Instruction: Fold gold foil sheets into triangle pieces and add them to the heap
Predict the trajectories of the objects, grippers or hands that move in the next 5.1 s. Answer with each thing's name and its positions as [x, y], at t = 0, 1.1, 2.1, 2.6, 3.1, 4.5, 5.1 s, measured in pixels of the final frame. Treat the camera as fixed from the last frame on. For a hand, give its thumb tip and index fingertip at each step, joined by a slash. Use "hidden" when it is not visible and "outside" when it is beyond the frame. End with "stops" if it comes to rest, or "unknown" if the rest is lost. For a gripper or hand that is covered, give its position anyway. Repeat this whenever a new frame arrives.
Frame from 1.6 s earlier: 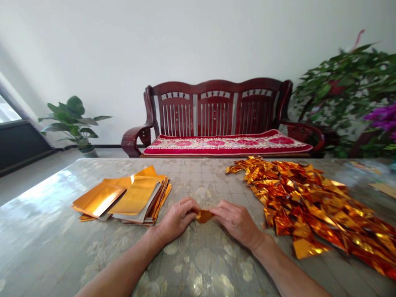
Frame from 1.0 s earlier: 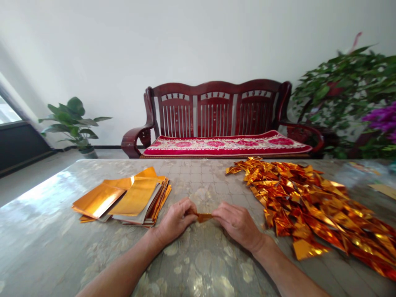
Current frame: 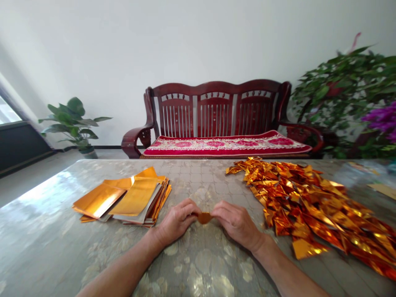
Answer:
left hand: [198, 216]/[201, 217] [198, 219]/[204, 221] [197, 220]/[201, 224] [197, 222]/[204, 223] [201, 223]/[207, 225] [194, 213]/[194, 216] [194, 214]/[192, 217]
right hand: [218, 214]/[211, 216] [215, 216]/[210, 218] [217, 218]/[210, 221] [214, 223]/[206, 224] [213, 223]/[205, 225] [216, 216]/[206, 205] [218, 215]/[208, 208]

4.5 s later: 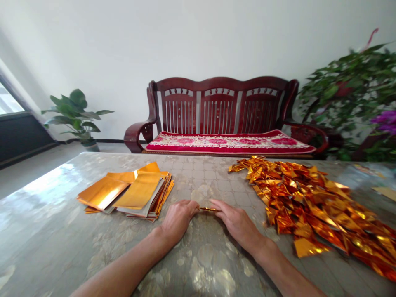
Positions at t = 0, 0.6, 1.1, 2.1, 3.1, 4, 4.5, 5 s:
left hand: [197, 208]/[196, 211] [197, 209]/[194, 212] [201, 211]/[200, 214] [199, 213]/[200, 216] [202, 216]/[203, 219] [204, 214]/[204, 221] [206, 212]/[207, 218] [199, 207]/[205, 205]
right hand: [218, 213]/[209, 202] [221, 211]/[211, 204] [216, 213]/[208, 205] [214, 213]/[207, 209] [213, 213]/[206, 212] [213, 214]/[206, 216] [215, 213]/[206, 208] [218, 210]/[210, 203]

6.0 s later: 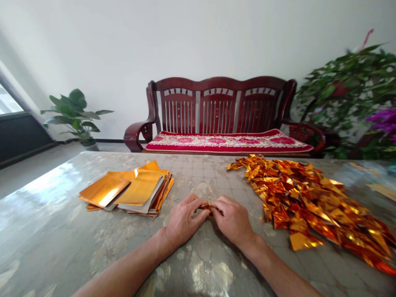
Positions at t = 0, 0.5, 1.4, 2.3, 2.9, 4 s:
left hand: [206, 209]/[210, 205] [204, 207]/[206, 210] [200, 202]/[204, 206] [190, 204]/[200, 199] [200, 210]/[205, 212] [199, 206]/[202, 209]
right hand: [214, 206]/[212, 211] [215, 206]/[211, 208] [215, 204]/[211, 202] [221, 206]/[215, 209] [215, 211]/[209, 210] [214, 206]/[212, 212]

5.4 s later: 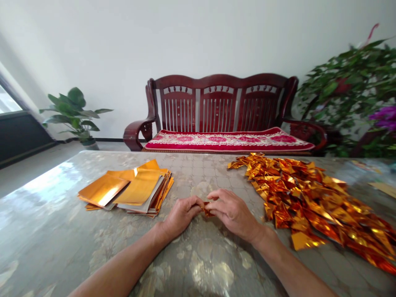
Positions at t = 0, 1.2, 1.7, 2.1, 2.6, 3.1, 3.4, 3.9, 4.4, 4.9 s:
folded gold foil piece: [206, 210] [206, 207] [207, 208] [208, 210] [206, 206] [207, 205] [207, 204] [208, 202] [209, 200] [204, 209]
left hand: [201, 207]/[204, 212] [201, 209]/[204, 214] [203, 214]/[204, 219] [202, 219]/[204, 224] [201, 208]/[204, 213] [201, 211]/[205, 213] [202, 208]/[206, 213] [200, 203]/[203, 205] [199, 203]/[203, 204] [200, 199]/[202, 199]
right hand: [212, 208]/[208, 210] [214, 209]/[204, 210] [213, 212]/[208, 218] [213, 212]/[210, 221] [212, 206]/[208, 209] [213, 206]/[208, 212] [213, 207]/[208, 211] [218, 204]/[213, 206] [223, 202]/[214, 203] [217, 208]/[207, 210]

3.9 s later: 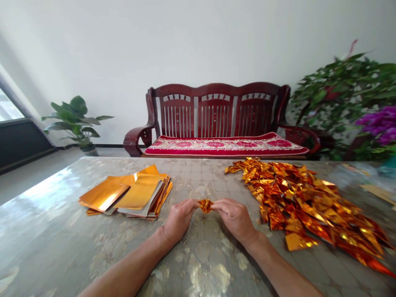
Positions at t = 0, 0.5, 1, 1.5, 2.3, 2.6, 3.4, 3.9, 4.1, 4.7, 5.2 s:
folded gold foil piece: [205, 205] [206, 203] [201, 212] [212, 193] [265, 178] hidden hidden hidden hidden hidden hidden
left hand: [198, 206]/[201, 209] [196, 206]/[201, 207] [198, 203]/[199, 202] [189, 198]/[193, 197] [190, 200]/[195, 201] [191, 200]/[195, 201] [192, 204]/[198, 205] [151, 170]/[157, 168] [135, 177]/[139, 175] [142, 195]/[145, 197] [146, 200]/[147, 195]
right hand: [215, 207]/[210, 209] [219, 205]/[211, 206] [213, 211]/[204, 212] [226, 198]/[219, 195] [271, 179]/[267, 177] [288, 181]/[284, 179] [238, 190]/[232, 191] [215, 211]/[210, 214] stops

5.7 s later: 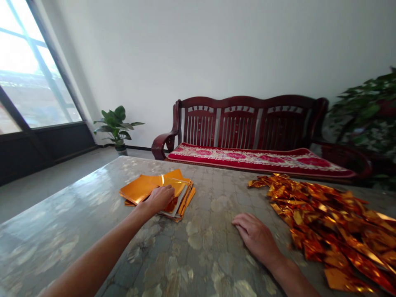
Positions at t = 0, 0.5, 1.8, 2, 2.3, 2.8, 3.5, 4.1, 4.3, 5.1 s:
gold foil sheet with white back: [173, 192] [175, 195] [211, 212] [224, 216] [239, 213] [230, 213] [230, 211] stops
left hand: [172, 194]/[171, 199] [173, 202]/[172, 202] [204, 224]/[206, 228] [218, 230]/[221, 232] [215, 214]/[218, 195] [217, 224]/[222, 224] [220, 218]/[215, 223] stops
right hand: [239, 224]/[233, 226] [239, 224]/[233, 226] [238, 217]/[235, 203] [238, 217]/[237, 206] [262, 220]/[250, 214] [241, 229]/[238, 231] [242, 222]/[241, 229] [244, 223]/[244, 228] stops

